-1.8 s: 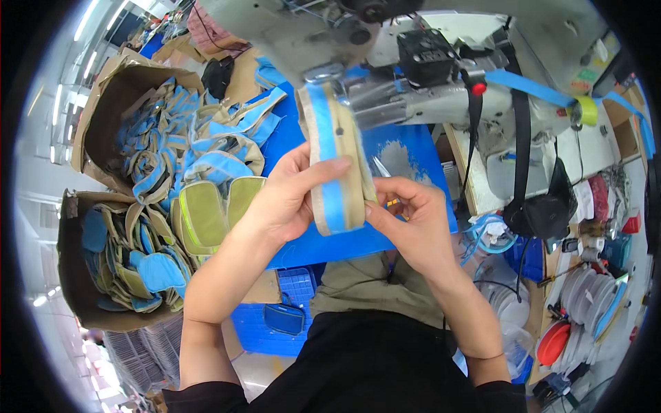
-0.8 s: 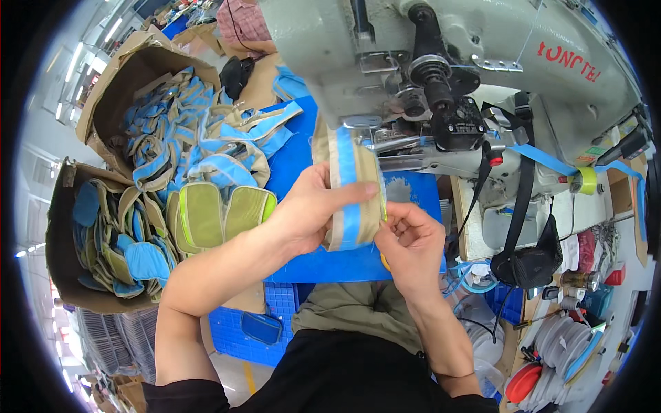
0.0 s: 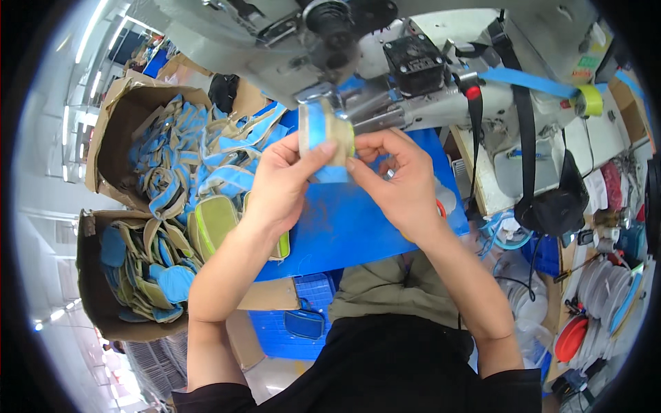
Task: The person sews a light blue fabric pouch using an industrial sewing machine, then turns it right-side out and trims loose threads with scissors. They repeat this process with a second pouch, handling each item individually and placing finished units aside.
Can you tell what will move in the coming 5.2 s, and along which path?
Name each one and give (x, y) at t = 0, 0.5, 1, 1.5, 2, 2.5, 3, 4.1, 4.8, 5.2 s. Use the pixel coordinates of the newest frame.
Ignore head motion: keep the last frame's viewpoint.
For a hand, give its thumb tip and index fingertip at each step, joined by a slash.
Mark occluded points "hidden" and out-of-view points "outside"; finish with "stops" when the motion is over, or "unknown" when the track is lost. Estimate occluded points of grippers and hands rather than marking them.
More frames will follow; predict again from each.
light blue and beige fabric pouch with green mesh: (325, 139) (327, 142) (330, 146) (322, 141) (330, 142) (334, 150) (331, 147) (334, 154) (329, 143) (331, 155)
left hand: (332, 145)/(338, 137) (330, 142)/(337, 136) (340, 143)/(343, 134) (323, 132)/(333, 126) (343, 141)/(343, 130) (348, 135)/(342, 122) (351, 144)/(345, 131) (345, 156)/(351, 153) (331, 150)/(335, 135) (321, 142)/(331, 132)
right hand: (355, 164)/(358, 144) (354, 165)/(358, 151) (352, 157)/(356, 145) (347, 162)/(355, 146) (350, 162)/(357, 149) (356, 158)/(354, 143) (355, 172)/(355, 159) (361, 179)/(362, 164) (355, 157)/(356, 140) (352, 155)/(357, 142)

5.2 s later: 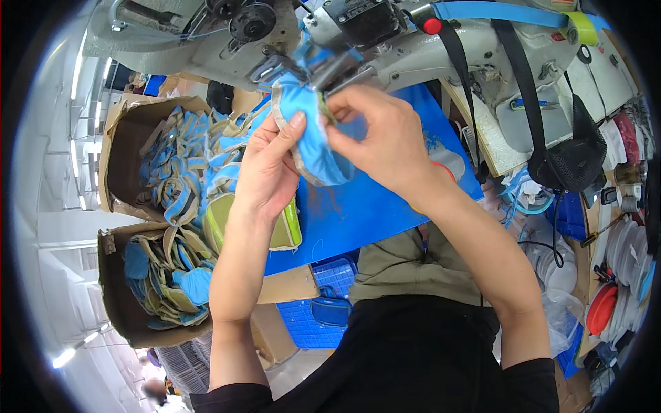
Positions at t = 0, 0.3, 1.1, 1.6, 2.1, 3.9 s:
light blue and beige fabric pouch with green mesh: (310, 129) (310, 124) (306, 117) (308, 111) (323, 123) (328, 136)
left hand: (297, 118)/(307, 106) (306, 120)/(311, 108) (322, 131)/(313, 107) (331, 128)/(321, 109) (331, 106)/(320, 91) (326, 96)/(310, 76)
right hand: (331, 126)/(334, 111) (335, 126)/(334, 114) (334, 144)/(340, 125) (338, 141)/(342, 128) (337, 130)/(343, 118) (348, 138)/(344, 124)

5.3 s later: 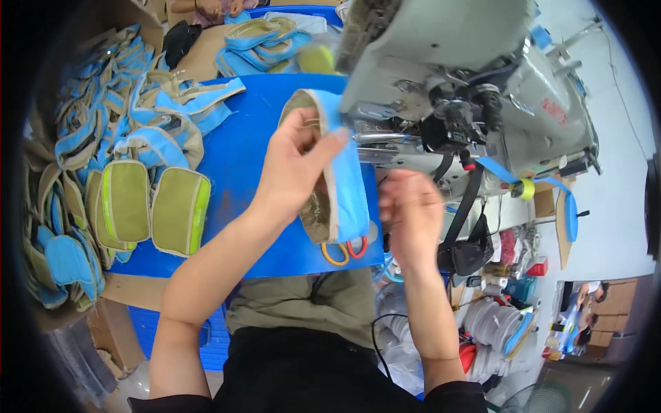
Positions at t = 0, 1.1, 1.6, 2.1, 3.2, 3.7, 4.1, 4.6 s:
light blue and beige fabric pouch with green mesh: (333, 168) (317, 131) (333, 118) (277, 169) (278, 236) (271, 261) (266, 269) (276, 274)
scissors with red and yellow handles: (342, 244) (342, 244) (342, 244) (342, 244) (356, 238) (348, 205) stops
left hand: (344, 135)/(335, 120) (314, 69)/(316, 73) (344, 136)/(330, 145) (274, 209)/(281, 201) (277, 297)/(275, 293) (213, 285)/(213, 278) (236, 293)/(224, 271) (230, 293)/(224, 266)
right hand: (402, 179)/(393, 176) (371, 174)/(363, 171) (607, 140)/(607, 137) (596, 167)/(587, 160) (345, 247)/(366, 232) (321, 228)/(324, 212) (310, 240)/(305, 222) (329, 249)/(325, 233)

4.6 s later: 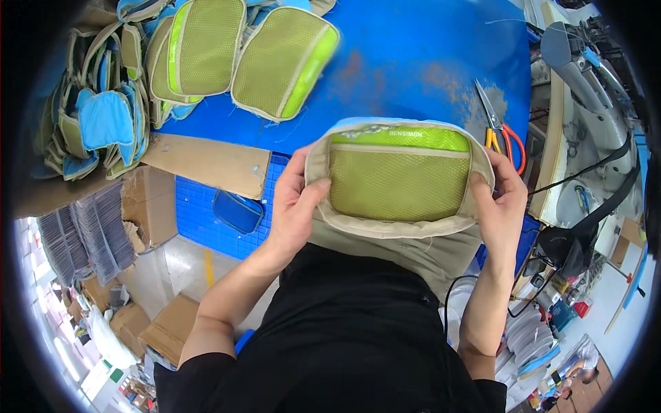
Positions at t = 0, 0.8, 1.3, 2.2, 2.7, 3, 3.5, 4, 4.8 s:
light blue and beige fabric pouch with green mesh: (399, 178) (443, 191) (444, 227) (408, 271) (416, 252) (445, 238) (438, 238) stops
left hand: (324, 182)/(329, 143) (394, 191)/(416, 133) (411, 208)/(449, 182) (380, 253)/(398, 263) (401, 217)/(413, 244) (448, 226)/(424, 239) (399, 195)/(405, 199) (408, 189)/(430, 210) (417, 205)/(430, 179)
right hand: (477, 173)/(477, 151) (477, 206)/(489, 166) (452, 236)/(487, 211) (439, 261)/(437, 263) (442, 245)/(443, 245) (471, 215)/(467, 233) (520, 215)/(506, 232) (512, 210)/(499, 228) (454, 233)/(461, 228)

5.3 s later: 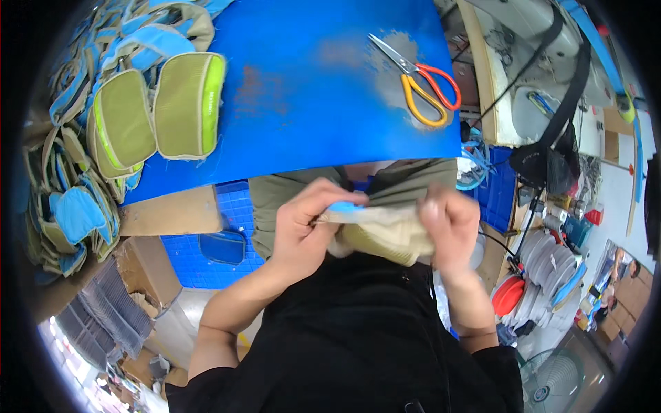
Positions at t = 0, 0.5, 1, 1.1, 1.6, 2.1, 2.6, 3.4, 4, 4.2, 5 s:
light blue and beige fabric pouch with green mesh: (380, 231) (390, 222) (383, 226) (378, 225) (396, 185) (386, 217) (394, 228) (388, 220) (379, 223) (377, 223) (379, 266)
left hand: (349, 215)/(360, 197) (339, 217)/(366, 214) (330, 202)/(358, 220) (327, 199)/(345, 220) (379, 169)/(368, 164) (326, 197)/(344, 187) (327, 225)/(352, 239) (350, 195)/(383, 193) (332, 188)/(340, 196) (323, 188)/(334, 190) (280, 265)/(323, 232)
right hand: (413, 210)/(420, 223) (425, 167)/(434, 198) (422, 182)/(434, 211) (418, 183)/(429, 211) (382, 180)/(395, 165) (442, 165)/(438, 190) (453, 173)/(456, 194) (444, 157)/(417, 158) (449, 165)/(433, 175) (452, 171)/(437, 184) (464, 248)/(457, 216)

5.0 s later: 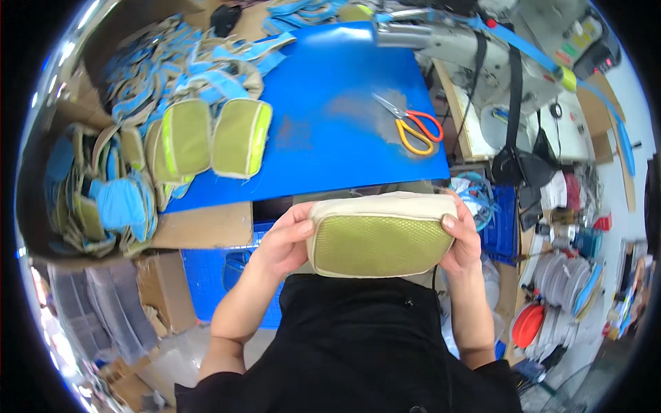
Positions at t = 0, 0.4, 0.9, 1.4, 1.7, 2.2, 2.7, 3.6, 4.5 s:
light blue and beige fabric pouch with green mesh: (380, 235) (390, 225) (371, 189) (345, 163) (341, 167) (343, 151) (356, 162) (339, 153) (329, 151)
left hand: (306, 226)/(339, 214) (327, 205)/(352, 192) (325, 175)/(337, 166) (292, 137)/(290, 133) (292, 143)/(286, 147) (302, 167)/(291, 161) (300, 166)/(288, 171) (355, 182)/(348, 163) (325, 181)/(328, 165)
right hand: (446, 217)/(438, 199) (472, 225)/(461, 203) (431, 190)/(441, 190) (398, 177)/(414, 179) (382, 210)/(387, 181) (380, 184)/(388, 166) (406, 173)/(416, 180) (350, 201)/(368, 181) (421, 184)/(423, 181)

